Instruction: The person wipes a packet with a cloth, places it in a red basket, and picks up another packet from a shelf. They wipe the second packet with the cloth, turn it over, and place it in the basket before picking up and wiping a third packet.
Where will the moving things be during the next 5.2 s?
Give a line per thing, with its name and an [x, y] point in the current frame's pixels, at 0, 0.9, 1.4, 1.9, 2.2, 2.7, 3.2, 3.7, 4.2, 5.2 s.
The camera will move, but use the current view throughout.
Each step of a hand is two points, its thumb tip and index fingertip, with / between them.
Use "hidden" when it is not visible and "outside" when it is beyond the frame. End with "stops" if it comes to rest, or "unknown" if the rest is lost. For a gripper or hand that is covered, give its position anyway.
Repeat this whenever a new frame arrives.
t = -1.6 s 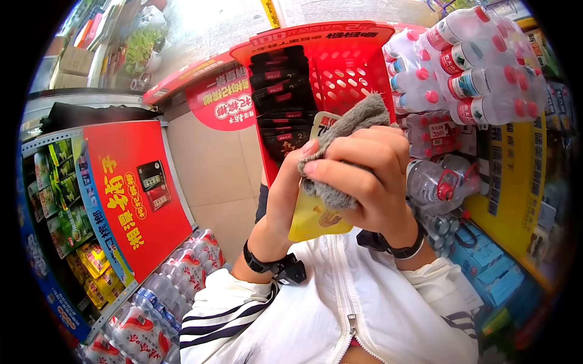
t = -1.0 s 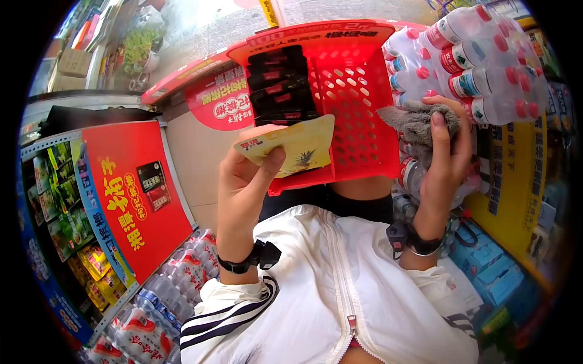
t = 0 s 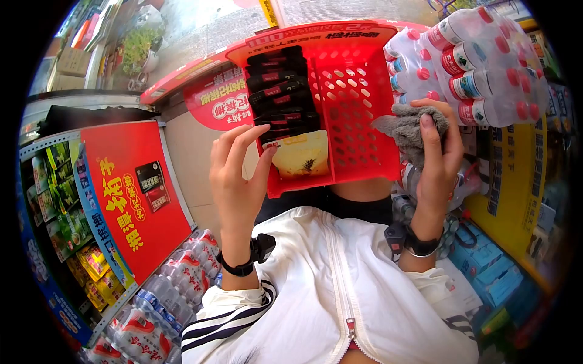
gray cloth: [410, 129] [402, 133] [356, 182] [363, 180] [350, 182] [349, 179] [347, 181] [345, 182] [345, 183] [390, 225]
pale blue phone: hidden hidden hidden [545, 216] [551, 207] [550, 203] [552, 204] [551, 203] [551, 204] [552, 215]
left hand: [270, 147]/[264, 126] [277, 152]/[272, 134] [358, 184]/[364, 152] [366, 179]/[370, 145] [352, 182]/[357, 150] [351, 178]/[359, 146] [347, 181]/[356, 151] [348, 183]/[358, 151] [348, 182]/[359, 152] [401, 227]/[403, 183]
right hand: [429, 113]/[422, 101] [410, 119]/[407, 109] [491, 166]/[487, 150] [542, 206]/[543, 216] [548, 195]/[549, 218] [545, 189]/[550, 214] [548, 193]/[550, 205] [547, 191]/[548, 203] [545, 191]/[555, 217] [472, 338]/[467, 336]

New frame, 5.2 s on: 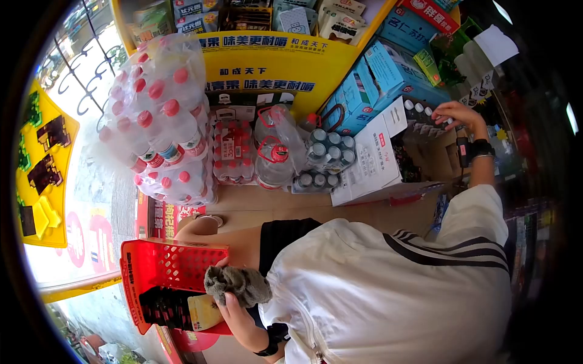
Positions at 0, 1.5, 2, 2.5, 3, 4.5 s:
gray cloth: [238, 284] [230, 289] [230, 286] [230, 284] [231, 282] [226, 288]
bunch of green packets: hidden hidden [404, 156] [405, 151] [425, 125] [226, 143]
left hand: [227, 289]/[216, 262] [221, 291]/[216, 272] [218, 289]/[214, 269] [217, 284]/[214, 265] [219, 282]/[213, 265] [216, 288]/[214, 278]
right hand: [436, 108]/[434, 114] [398, 145]/[398, 146] [393, 148]/[393, 154] [400, 145]/[403, 141] [423, 118]/[425, 114] [222, 130]/[239, 123]

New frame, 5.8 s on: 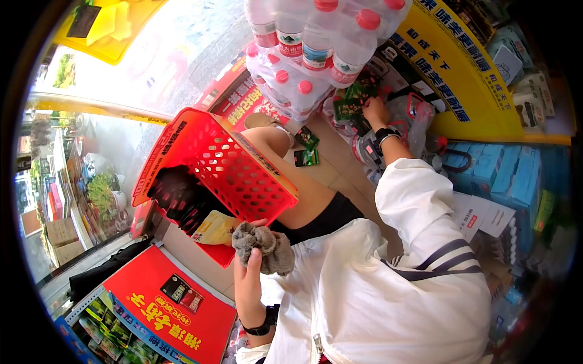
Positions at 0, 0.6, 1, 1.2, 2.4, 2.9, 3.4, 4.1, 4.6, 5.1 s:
gray cloth: [262, 248] [279, 240] [273, 213] [271, 210] [262, 194] [238, 220] [280, 167] [271, 202] [236, 227] [246, 210]
green oolong packet: [349, 108] [349, 131] [298, 239] [271, 260] [215, 254] [229, 259] [235, 249] [222, 255] [232, 259] [232, 251]
left hand: [254, 244]/[258, 224] [265, 237]/[263, 209] [275, 240]/[292, 219] [281, 250]/[284, 233] [172, 248]/[217, 211] [182, 240]/[217, 190] [182, 238]/[220, 189] [171, 243]/[225, 201] [181, 242]/[225, 193] [176, 244]/[225, 193]
right hand: [363, 104]/[367, 103] [364, 115]/[365, 113] [295, 208]/[292, 201] [248, 237]/[240, 237] [266, 214]/[280, 165] [245, 213]/[221, 203] [269, 155]/[284, 117] [255, 201]/[265, 171] [246, 226]/[225, 226] [242, 211]/[231, 188]

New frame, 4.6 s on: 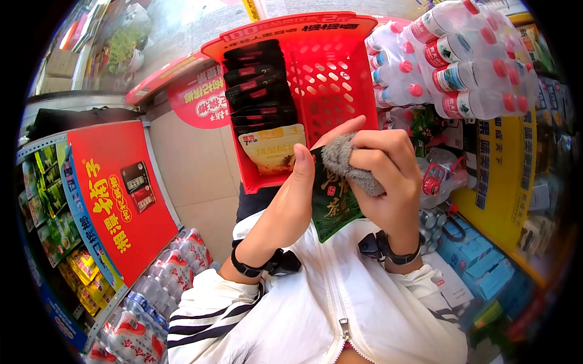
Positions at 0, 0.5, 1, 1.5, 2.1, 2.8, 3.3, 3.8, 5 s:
gray cloth: [350, 162] [404, 158] [380, 162] [413, 166] [492, 187] [549, 207] [533, 163] hidden [517, 148]
yellow packet: [272, 149] [272, 149] [272, 149] [272, 149] [275, 151] [557, 97] [532, 57] hidden [545, 65]
red plastic basket: [296, 95] [296, 95] [296, 95] [296, 95] [294, 102] hidden [534, 63] hidden [548, 70]
green oolong packet: [335, 196] [340, 187] [339, 189] [240, 184] [205, 165] [196, 168] [192, 181] [200, 203] [278, 152]
left hand: [289, 133]/[363, 121] [288, 130]/[354, 120] [288, 132]/[357, 116] [178, 144]/[246, 125] [164, 129]/[200, 108] [151, 136]/[186, 117] [148, 151]/[181, 131] [151, 168]/[187, 161] [237, 104]/[287, 102]
right hand: [350, 168]/[351, 154] [395, 154]/[408, 128] [370, 165]/[378, 142] [416, 143]/[429, 133] [377, 153]/[375, 141] [569, 162]/[558, 163] [549, 120]/[541, 133] [450, 113]/[440, 97] [550, 130]/[532, 120]

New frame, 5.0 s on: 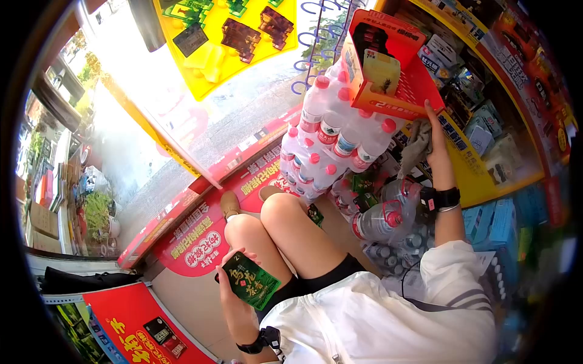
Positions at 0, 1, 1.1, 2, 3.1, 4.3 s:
gray cloth: [416, 146] [365, 239] [360, 241] [337, 280] [340, 260] [287, 263]
yellow packet: [381, 73] [292, 242] [290, 243] [262, 279] [241, 289] [241, 289]
red plastic basket: [392, 66] [274, 206] [274, 206] [260, 241] [243, 255] [243, 255]
green oolong packet: [250, 280] [210, 306] [215, 304] [222, 297] [208, 312] [230, 312]
left hand: [213, 265]/[239, 250] [172, 298]/[190, 276] [175, 296]/[193, 274] [193, 283]/[212, 267] [172, 304]/[185, 281] [195, 302]/[220, 281]
right hand: [429, 103]/[414, 111] [371, 208]/[359, 188] [366, 212]/[352, 200] [320, 263]/[319, 241] [338, 239]/[321, 227] [280, 263]/[284, 254]

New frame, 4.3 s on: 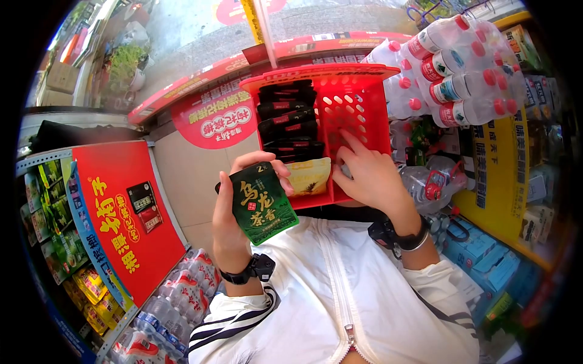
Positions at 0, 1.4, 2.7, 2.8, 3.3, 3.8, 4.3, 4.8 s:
gray cloth: [345, 170] [360, 152] [324, 154] [318, 161] [346, 191] [322, 182] [392, 163] [362, 192]
green oolong packet: [261, 202] [338, 191] [310, 183] [309, 188] [306, 159] [315, 148] [306, 159] [256, 177]
left hand: [217, 169]/[269, 151] [339, 179]/[341, 154] [311, 188]/[306, 137] [296, 181]/[304, 135] [267, 134]/[304, 111] [268, 129]/[310, 98] [263, 141]/[292, 110] [233, 137]/[258, 137]
right hand: [339, 166]/[346, 158] [349, 158]/[344, 140] [318, 171]/[312, 154] [310, 181]/[303, 166] [329, 225]/[331, 218] [302, 221]/[302, 206] [382, 182]/[381, 168] [368, 196]/[359, 187]

